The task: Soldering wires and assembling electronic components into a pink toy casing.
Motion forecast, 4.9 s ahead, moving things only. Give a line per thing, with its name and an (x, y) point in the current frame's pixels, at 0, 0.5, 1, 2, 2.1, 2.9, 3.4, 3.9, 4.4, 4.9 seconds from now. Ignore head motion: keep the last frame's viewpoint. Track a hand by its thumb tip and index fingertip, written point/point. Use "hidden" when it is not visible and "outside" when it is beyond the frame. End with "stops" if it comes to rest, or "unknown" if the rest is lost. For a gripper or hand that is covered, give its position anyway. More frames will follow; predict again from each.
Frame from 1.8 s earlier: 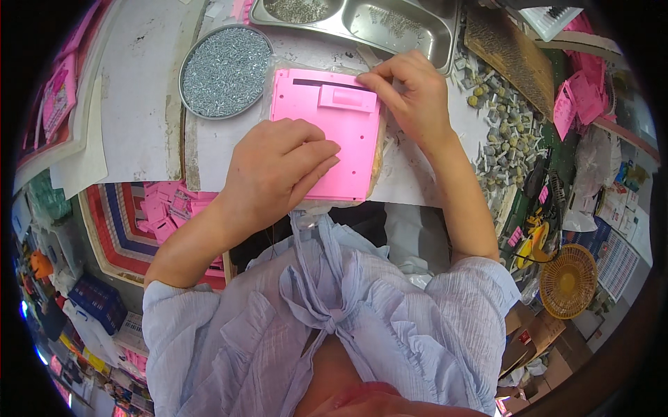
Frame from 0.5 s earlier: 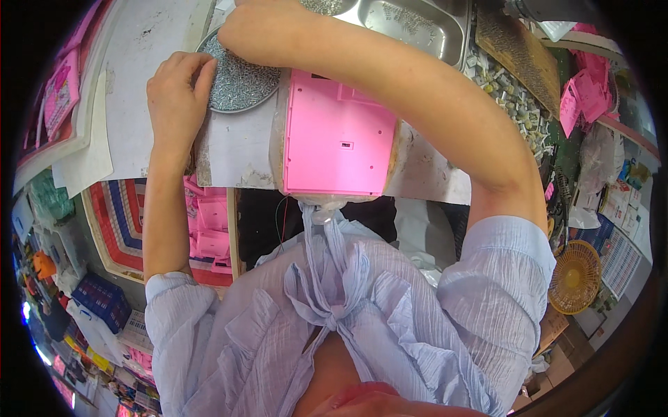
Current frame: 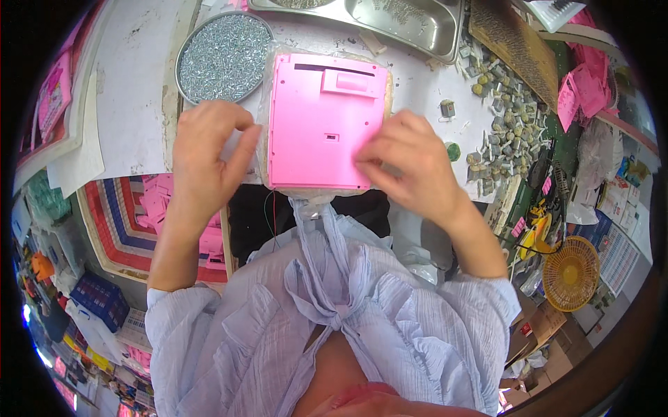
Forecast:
grey electric screwdriver: hidden hidden (549, 46) (545, 215) (538, 223) (501, 253) (490, 262) (488, 259) (496, 197) (522, 87)
left hand: (252, 123)/(246, 124) (273, 164)/(270, 159) (328, 171)/(330, 161) (238, 65)/(233, 62) (238, 63)/(234, 61) (228, 72)/(220, 69) (322, 142)/(321, 135) (320, 145)/(320, 135) (322, 148)/(321, 137) (322, 149)/(321, 141)
right hand: (362, 162)/(364, 156) (394, 133)/(398, 122) (525, 42)/outside (499, 241)/(491, 159) (498, 248)/(492, 168) (441, 265)/(446, 208) (406, 261)/(424, 220) (398, 245)/(419, 225) (392, 167)/(415, 156) (411, 57)/(434, 59)

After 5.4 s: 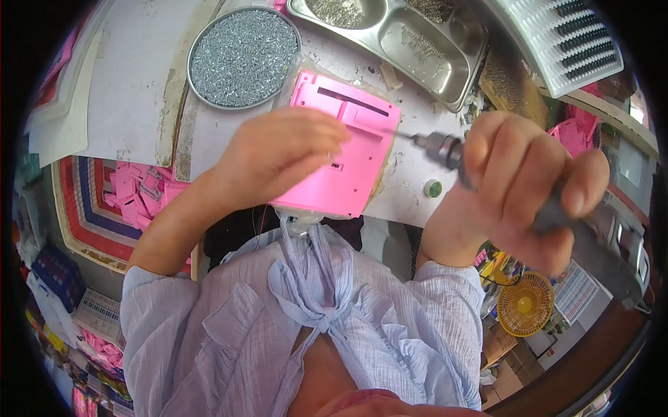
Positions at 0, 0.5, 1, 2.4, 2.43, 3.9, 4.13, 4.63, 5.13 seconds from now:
grey electric screwdriver: (558, 214) (518, 201) (461, 61) (378, 247) (362, 252) (346, 367) (343, 365) (286, 346) (525, 261)
left hand: (325, 163)/(331, 150) (300, 137)/(306, 120) (250, 52)/(237, 56) (246, 71)/(235, 59) (246, 73)/(235, 62) (286, 216)/(277, 203) (287, 222)/(286, 194) (278, 214)/(306, 167) (337, 198)/(365, 173)
right hand: (554, 251)/(574, 195) (500, 210)/(486, 145) (341, 36)/(361, 45) (317, 231)/(334, 166) (301, 228)/(320, 170) (348, 374)/(350, 317) (339, 360)/(344, 306) (253, 281)/(272, 259) (494, 228)/(496, 203)

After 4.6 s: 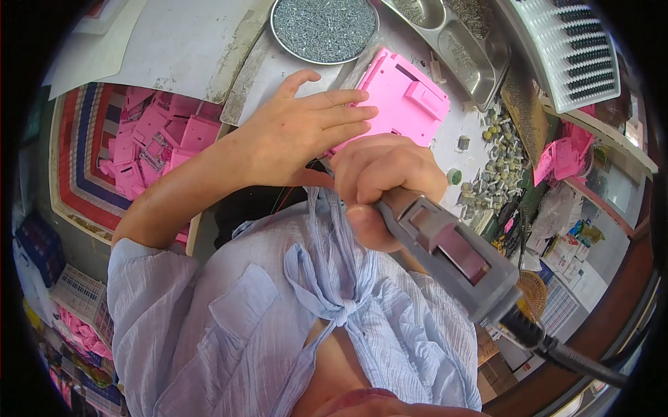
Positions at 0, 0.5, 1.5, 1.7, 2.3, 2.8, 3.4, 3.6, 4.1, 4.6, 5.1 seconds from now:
closed pink toy casing: (395, 109) (403, 121) (403, 125) (400, 126) (147, 180) hidden hidden hidden hidden hidden hidden
grey electric screwdriver: (438, 245) (552, 216) (521, 234) (545, 242) (568, 215) (572, 195) (585, 139) stops
open pink casing with circuit board: hidden hidden hidden hidden hidden hidden hidden (470, 138) (449, 139) (444, 133) (440, 135)
left hand: (324, 174)/(368, 130) (385, 167)/(416, 146) (391, 160)/(412, 143) (407, 112)/(420, 89) (137, 189)/(132, 200) unknown
right hand: (345, 210)/(366, 190) (529, 192)/(530, 173) (468, 207)/(474, 193) (514, 227)/(514, 206) (548, 203)/(544, 182) (555, 194)/(561, 150) (519, 193)/(529, 177) (442, 94)/(407, 94) (419, 129)/(425, 110) (411, 140)/(415, 123) (405, 137)/(404, 115)

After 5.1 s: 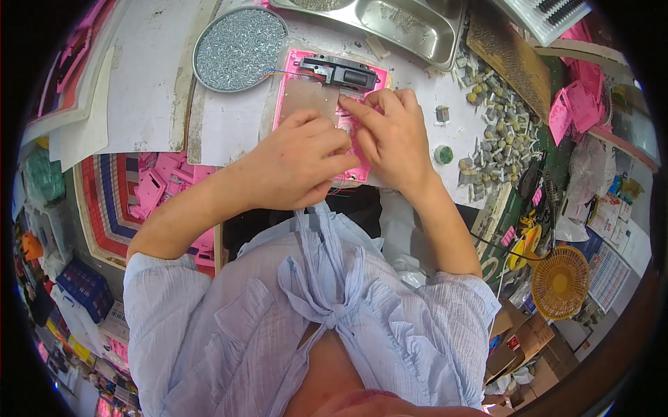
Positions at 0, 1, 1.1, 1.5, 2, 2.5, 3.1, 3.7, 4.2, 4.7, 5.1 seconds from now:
open pink casing with circuit board: (328, 117) (326, 111) (324, 111) (329, 114) (323, 121) (327, 117) (329, 117) (311, 119) (325, 120) stops
small round black speaker: hidden hidden hidden hidden hidden (442, 100) (337, 156) stops
white plastic plunger: hidden hidden hidden hidden hidden hidden hidden hidden hidden (491, 127) (465, 154)
left hand: (327, 177)/(347, 163) (267, 177)/(261, 174) (277, 194)/(271, 190) (266, 185)/(264, 168) (271, 177)/(270, 167) (266, 177)/(269, 166) (269, 176)/(270, 164) (260, 180)/(266, 164) (328, 126)/(342, 110) (375, 8)/(374, 6) (395, 65)/(396, 61)
right hand: (358, 127)/(346, 104) (286, 187)/(278, 161) (282, 185)/(277, 162) (282, 177)/(283, 165) (538, 4)/outside (458, 99)/(461, 84) (338, 166)/(344, 159) (481, 101)/(481, 90) (444, 74)/(452, 69) (478, 133)/(481, 117) (448, 151)/(465, 136)

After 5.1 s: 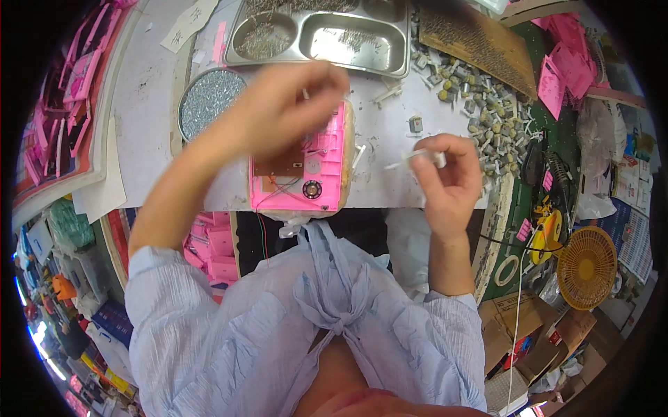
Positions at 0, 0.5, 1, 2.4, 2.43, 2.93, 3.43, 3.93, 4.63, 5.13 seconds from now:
white plastic plunger: (423, 160) (339, 210) (377, 181) (324, 168) stops
small grey button component: (415, 125) (415, 125) (415, 125) (413, 125) (411, 126) (418, 171) (447, 190) (447, 194) (461, 177) (434, 164)
left hand: (335, 93)/(337, 88) (313, 189)/(324, 186) (324, 154)/(318, 147) (297, 154)/(295, 141) (305, 153)/(303, 138) (417, 170)/(402, 180) (461, 54)/(454, 49) (454, 50)/(447, 47) (465, 51)/(458, 43) (434, 85)/(437, 74)
right hand: (411, 160)/(425, 140) (344, 223)/(332, 203) (376, 192)/(375, 170) (415, 131)/(428, 120) (413, 131)/(425, 121) (422, 182)/(429, 168) (462, 206)/(464, 196) (459, 210)/(460, 200) (460, 201)/(466, 170) (434, 177)/(435, 155)

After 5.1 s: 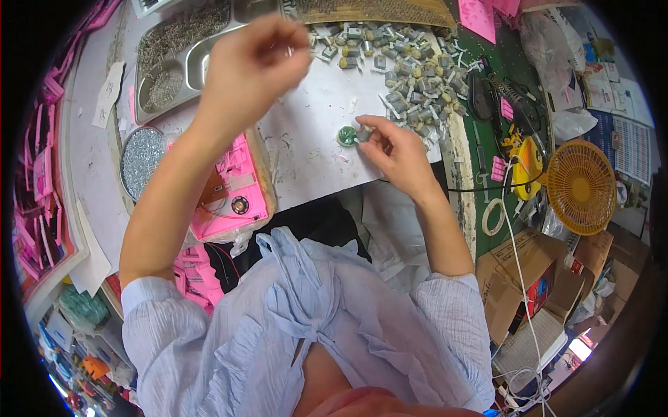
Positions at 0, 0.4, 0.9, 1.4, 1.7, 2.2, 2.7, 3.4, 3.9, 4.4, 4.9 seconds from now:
small grey button component: (363, 134) (356, 132) (269, 195) (267, 205) (261, 213) (261, 209) (289, 172) (244, 154) (236, 155) hidden hidden
left hand: (303, 59)/(304, 47) (252, 211)/(253, 202) (263, 218)/(254, 199) (257, 219)/(244, 206) (252, 220)/(240, 213) (249, 219)/(241, 213) (242, 167)/(232, 157) (184, 169)/(174, 160) (202, 184)/(195, 183) (185, 198)/(161, 182) (197, 177)/(186, 159)
right hand: (365, 148)/(359, 125) (364, 138)/(349, 120) (273, 210)/(257, 180) (269, 216)/(255, 183) (272, 222)/(254, 205) (277, 217)/(257, 213) (294, 180)/(284, 166) (255, 158)/(246, 144) (248, 152)/(232, 144) (213, 162)/(201, 160) (224, 157)/(217, 153)

